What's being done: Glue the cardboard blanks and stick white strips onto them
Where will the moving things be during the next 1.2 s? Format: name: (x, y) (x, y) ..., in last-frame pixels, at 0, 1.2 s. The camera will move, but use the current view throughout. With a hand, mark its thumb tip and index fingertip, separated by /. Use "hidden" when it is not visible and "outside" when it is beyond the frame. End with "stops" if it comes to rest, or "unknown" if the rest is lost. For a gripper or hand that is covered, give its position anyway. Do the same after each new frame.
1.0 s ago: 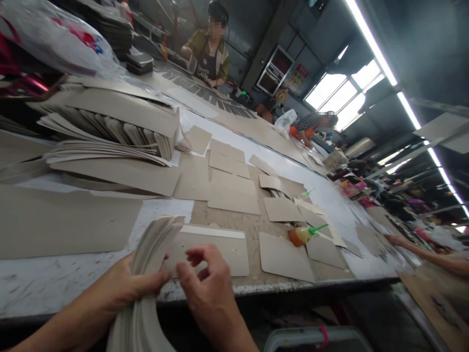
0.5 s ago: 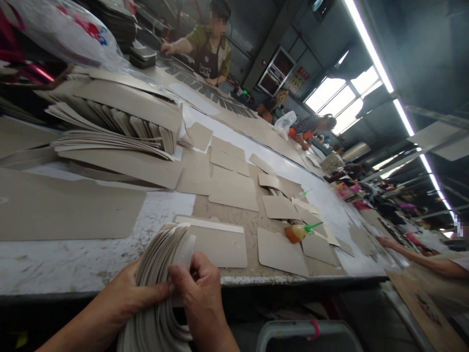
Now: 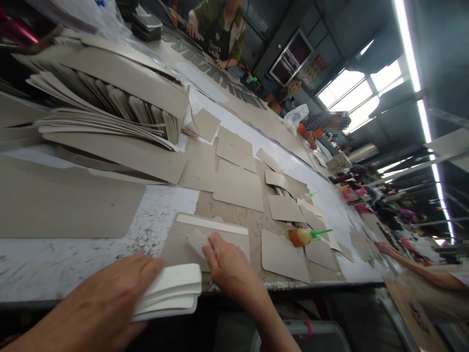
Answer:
right hand: (207, 248)/(205, 254) (195, 238)/(194, 239)

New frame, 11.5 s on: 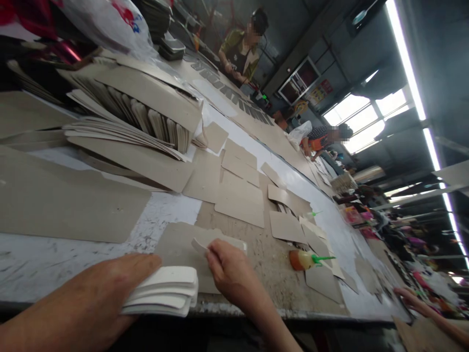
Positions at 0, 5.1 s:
long white strip: (205, 249) (198, 238)
right hand: (208, 256)/(207, 266) (241, 247)/(240, 251)

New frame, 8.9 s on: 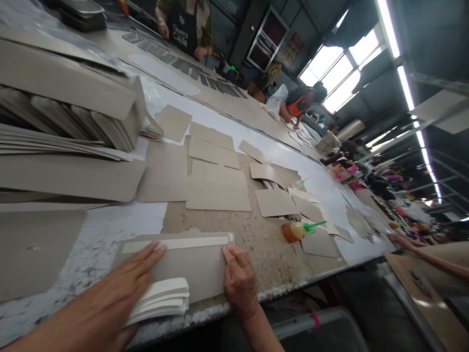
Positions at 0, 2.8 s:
bundle of white strips: (158, 300) (163, 290)
right hand: (234, 261)/(221, 245) (231, 246)/(225, 240)

